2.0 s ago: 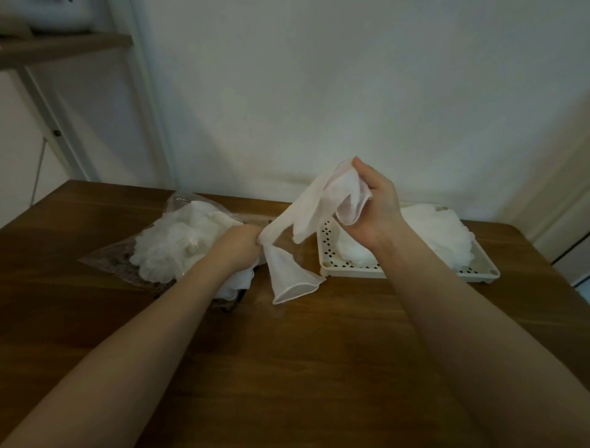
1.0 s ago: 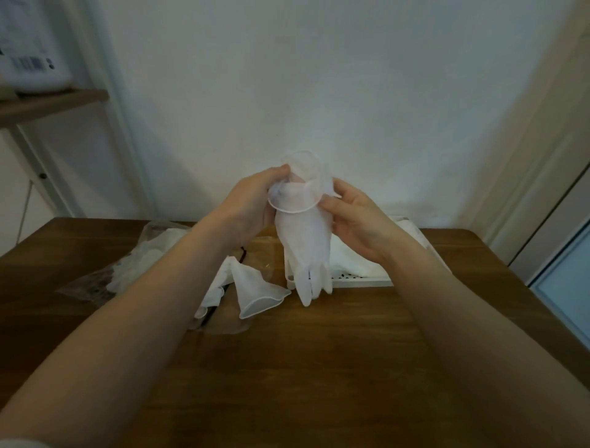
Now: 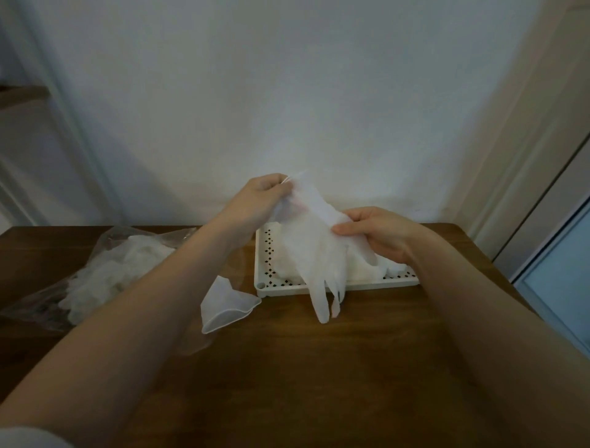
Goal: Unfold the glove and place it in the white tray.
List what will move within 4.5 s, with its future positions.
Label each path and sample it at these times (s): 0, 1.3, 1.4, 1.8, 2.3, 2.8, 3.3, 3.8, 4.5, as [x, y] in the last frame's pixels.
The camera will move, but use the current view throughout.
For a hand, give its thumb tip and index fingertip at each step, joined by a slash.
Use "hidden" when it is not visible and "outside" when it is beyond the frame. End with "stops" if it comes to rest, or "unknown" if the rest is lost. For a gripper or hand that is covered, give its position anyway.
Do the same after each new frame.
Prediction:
white disposable glove: [315, 240] [327, 239] [325, 242] [322, 244] [300, 262] [300, 262] hidden hidden hidden
white disposable glove: [223, 303] [223, 303] [223, 303] [223, 303] [223, 303] [228, 252] [260, 235] [313, 250] [337, 247]
left hand: [292, 182]/[300, 197] [310, 254]/[296, 264] [304, 262]/[292, 268] [283, 252]/[267, 257] [241, 245]/[244, 252] [248, 215]/[245, 228] [232, 198]/[258, 196] [293, 203]/[295, 212] [299, 216]/[306, 225]
right hand: [331, 231]/[322, 230] [324, 261]/[336, 217] [328, 277]/[339, 227] [328, 271]/[340, 219] [240, 300]/[243, 292] [267, 195]/[263, 208] [269, 226]/[260, 223] [321, 239]/[319, 244] [350, 217]/[353, 209]

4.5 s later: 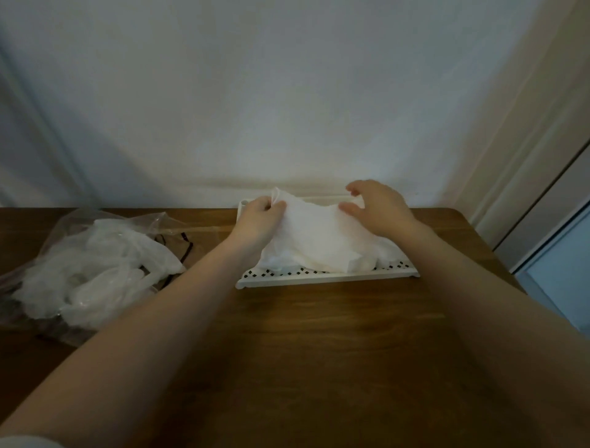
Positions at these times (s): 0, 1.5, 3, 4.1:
white disposable glove: [323, 236] [312, 233] [293, 239] [293, 239]
white disposable glove: hidden hidden [184, 255] [199, 261]
left hand: [282, 200]/[290, 209] [280, 224]/[249, 219] [159, 227]/[168, 242] [156, 258]/[183, 246]
right hand: [339, 201]/[343, 192] [312, 262]/[337, 189] [195, 242]/[194, 243] [208, 226]/[203, 239]

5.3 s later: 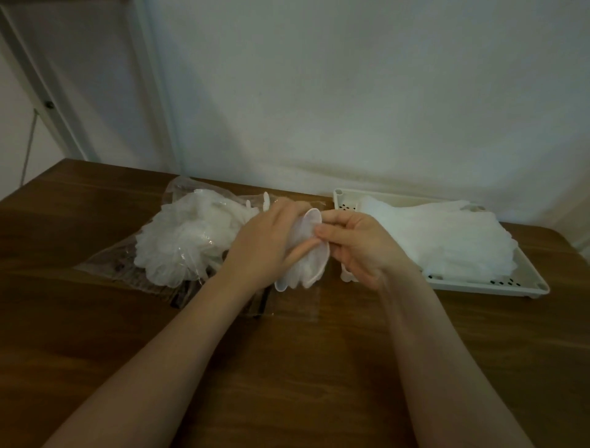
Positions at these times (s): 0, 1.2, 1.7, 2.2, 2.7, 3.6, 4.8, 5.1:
white disposable glove: [304, 249] [440, 251] [559, 262] [510, 231] [457, 233] [493, 246] [493, 246] hidden
white disposable glove: hidden [300, 247] [300, 247] [300, 247] [300, 247] [300, 247] [365, 243] [365, 242]
left hand: [324, 235]/[313, 205] [435, 175]/[391, 164] [484, 156]/[491, 170] [426, 181]/[410, 196] [380, 194]/[363, 186] [353, 158]/[367, 163] [366, 211]/[373, 207] [381, 192]/[369, 215]
right hand: [312, 227]/[303, 223] [417, 178]/[415, 144] [479, 244]/[433, 226] [500, 215]/[492, 218] [398, 262]/[399, 211] [312, 227]/[310, 216] [398, 191]/[380, 197] [398, 213]/[393, 206]

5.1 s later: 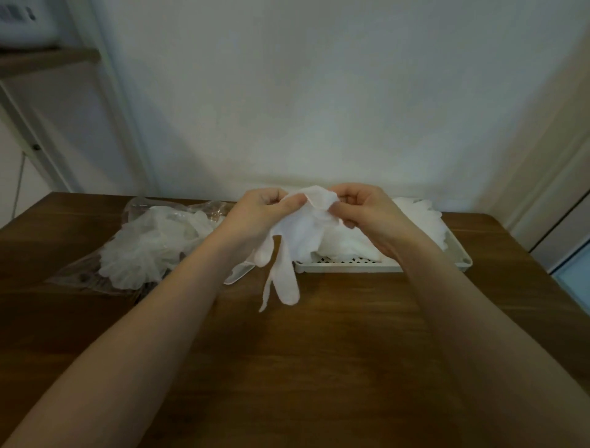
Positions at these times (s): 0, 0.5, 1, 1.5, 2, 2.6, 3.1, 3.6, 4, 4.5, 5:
white disposable glove: [295, 233] [315, 232] [338, 256] [364, 246] [383, 232] [387, 226] [377, 227] [374, 226] [377, 228] [377, 228] hidden
white disposable glove: hidden hidden hidden [240, 248] [240, 248] [240, 248] [240, 248] [240, 248] [240, 248] [273, 227] [287, 215]
left hand: [305, 192]/[301, 212] [294, 203]/[308, 206] [329, 221]/[333, 218] [299, 208]/[322, 225] [333, 207]/[337, 202] [349, 211]/[341, 208] [322, 227]/[320, 219] [332, 212]/[311, 193] [251, 186]/[269, 184] [278, 180]/[287, 188] [276, 162]/[298, 169]
right hand: [327, 209]/[320, 203] [354, 177]/[317, 189] [334, 194]/[323, 214] [350, 210]/[351, 221] [387, 230]/[397, 242] [385, 195]/[390, 175] [372, 261]/[386, 209] [357, 225]/[372, 191] [251, 244]/[250, 222] [278, 188]/[274, 194] [328, 146]/[296, 172]

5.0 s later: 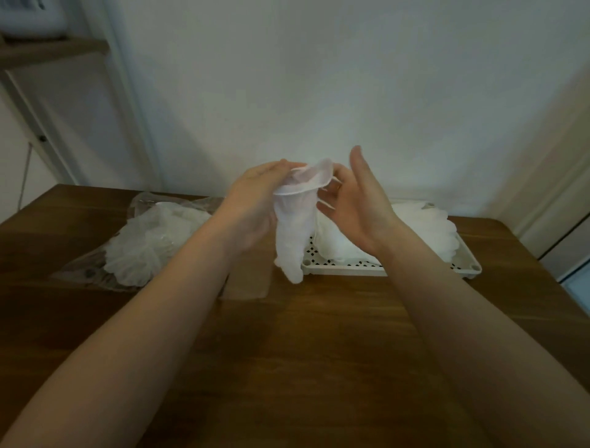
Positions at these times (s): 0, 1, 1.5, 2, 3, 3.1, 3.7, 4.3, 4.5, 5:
white disposable glove: [296, 217] [360, 239] [413, 218] [385, 232] stops
white disposable glove: hidden [218, 230] [218, 230] [218, 230] [218, 230] [218, 230] [237, 237] [261, 232] [262, 248] [267, 239]
clear plastic bag: [157, 245] [157, 245] [157, 245] [157, 245] [157, 245] [157, 245] [163, 256] [167, 257] [166, 256] [162, 256]
left hand: [287, 162]/[308, 169] [325, 194]/[336, 201] [360, 189]/[354, 196] [340, 204]/[328, 203] [309, 200]/[313, 194] [286, 195]/[296, 191] [221, 219]/[237, 217] [238, 219]/[243, 215] [249, 221]/[257, 228] [262, 230]/[253, 241]
right hand: [340, 147]/[306, 172] [363, 232]/[366, 243] [433, 196]/[433, 198] [365, 257]/[364, 212] [329, 221]/[334, 196] [305, 218]/[301, 207] [238, 241]/[235, 234] [289, 195]/[282, 204] [282, 207]/[280, 220] [282, 210]/[275, 213]

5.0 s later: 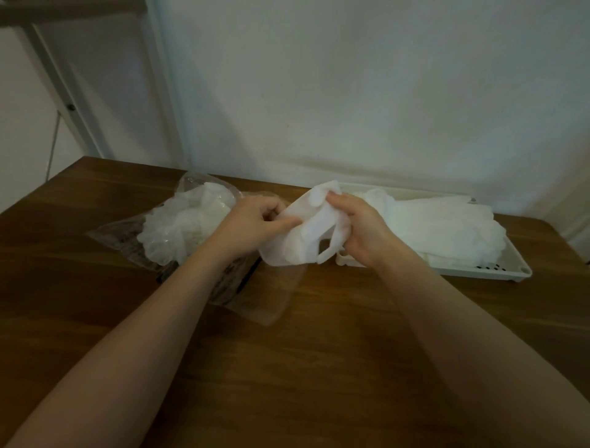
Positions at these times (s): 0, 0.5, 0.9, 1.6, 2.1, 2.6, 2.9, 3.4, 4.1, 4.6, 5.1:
white disposable glove: [306, 226] [330, 225] [373, 221] [465, 225] [443, 224] [416, 228] [413, 226] [428, 227] stops
clear plastic bag: [194, 237] [194, 237] [194, 237] [194, 237] [194, 237] [194, 237] [194, 237] [194, 237] [246, 247] [244, 241] [246, 235]
bunch of white disposable gloves: [186, 223] [186, 223] [186, 223] [186, 223] [186, 223] [186, 223] [186, 223] [186, 223] [233, 229] [249, 238] [256, 242]
left hand: [300, 216]/[290, 227] [318, 167]/[323, 174] [389, 145]/[383, 171] [411, 176]/[398, 195] [389, 184]/[369, 181] [363, 200]/[358, 197] [360, 204]/[350, 205] [316, 180]/[327, 176] [226, 202]/[228, 216] [195, 193]/[202, 202] [199, 191]/[209, 197]
right hand: [322, 196]/[314, 199] [379, 194]/[344, 200] [371, 221]/[356, 212] [496, 193]/[493, 203] [393, 231]/[391, 198] [415, 257]/[427, 203] [422, 258]/[446, 206] [331, 224]/[320, 220] [217, 264]/[243, 197] [270, 242]/[271, 239] [257, 234]/[251, 206]

